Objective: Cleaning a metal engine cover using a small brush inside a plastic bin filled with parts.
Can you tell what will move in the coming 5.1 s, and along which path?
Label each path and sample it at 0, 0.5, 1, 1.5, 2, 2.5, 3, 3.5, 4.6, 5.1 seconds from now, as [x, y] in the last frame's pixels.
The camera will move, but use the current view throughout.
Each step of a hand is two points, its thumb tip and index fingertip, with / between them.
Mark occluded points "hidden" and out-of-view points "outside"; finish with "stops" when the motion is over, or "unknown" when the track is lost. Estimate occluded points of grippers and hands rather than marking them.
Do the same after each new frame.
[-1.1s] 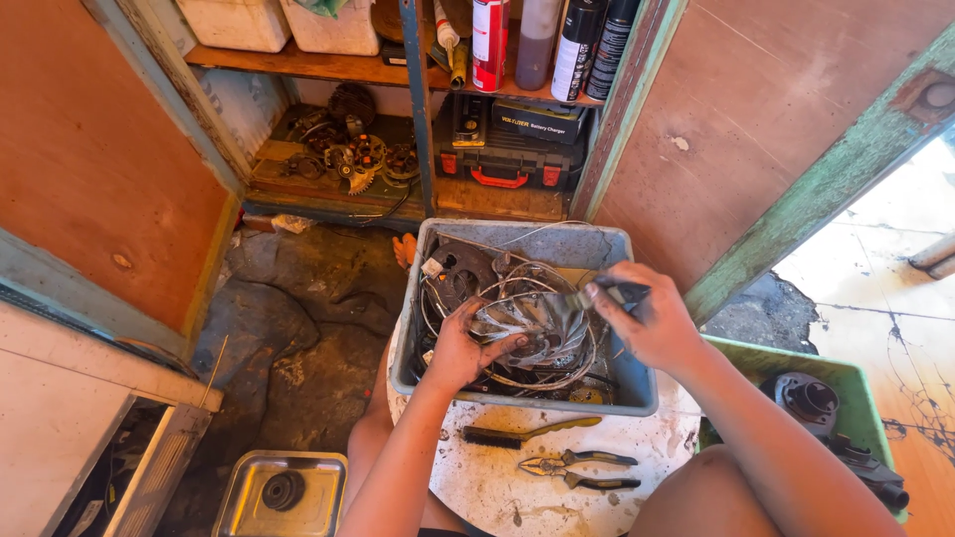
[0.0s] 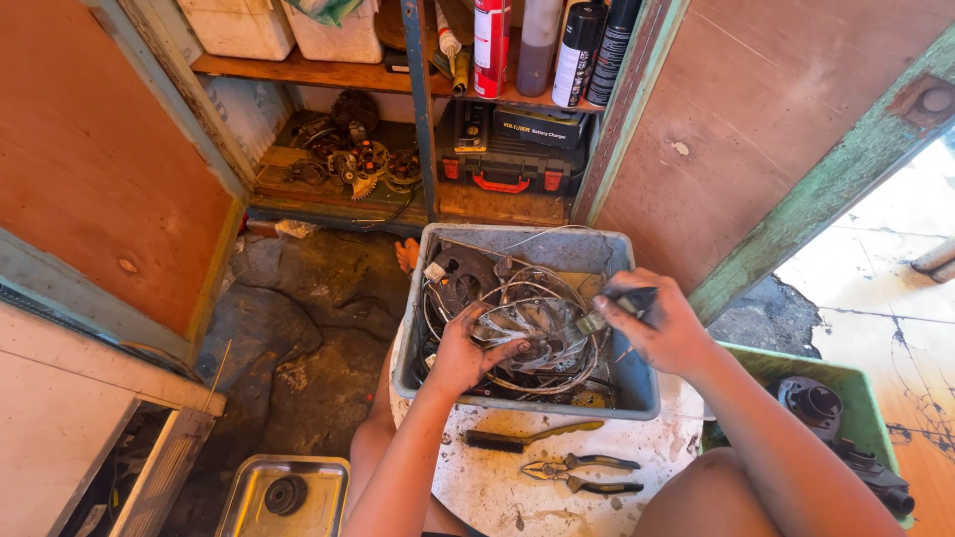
small black-handled paintbrush: [612, 310] [593, 308] [596, 287] [615, 300] [609, 292] [622, 284] [615, 301] [622, 293] [624, 298] [620, 301]
left hand: [520, 342]/[498, 322] [521, 342]/[499, 322] [522, 343]/[499, 322] [518, 343]/[495, 323] [515, 338]/[493, 320] [509, 330]/[491, 317] [505, 324]/[488, 313] [501, 319]/[490, 312] [489, 309]/[488, 313] [488, 308]/[490, 315]
right hand: [600, 305]/[597, 318] [583, 312]/[584, 322] [587, 290]/[584, 304] [607, 287]/[609, 298] [592, 290]/[591, 305] [620, 266]/[618, 286] [599, 292]/[604, 316] [612, 273]/[615, 295] [612, 277]/[615, 304] [607, 279]/[611, 303]

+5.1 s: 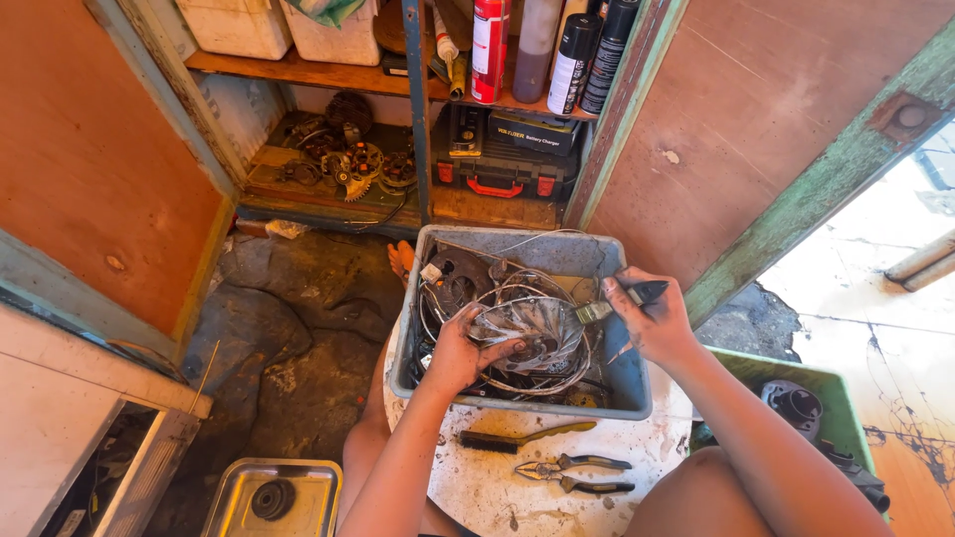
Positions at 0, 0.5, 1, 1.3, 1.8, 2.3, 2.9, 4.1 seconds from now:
small black-handled paintbrush: [615, 303] [615, 291] [602, 305] [601, 309] [604, 300] [597, 303] [682, 276] [567, 311]
right hand: [602, 281]/[607, 305] [620, 268]/[617, 292] [590, 288]/[596, 315] [582, 300]/[589, 324] [594, 281]/[592, 303] [576, 301]/[581, 326] [687, 250]/[686, 271] [566, 316]/[558, 310]

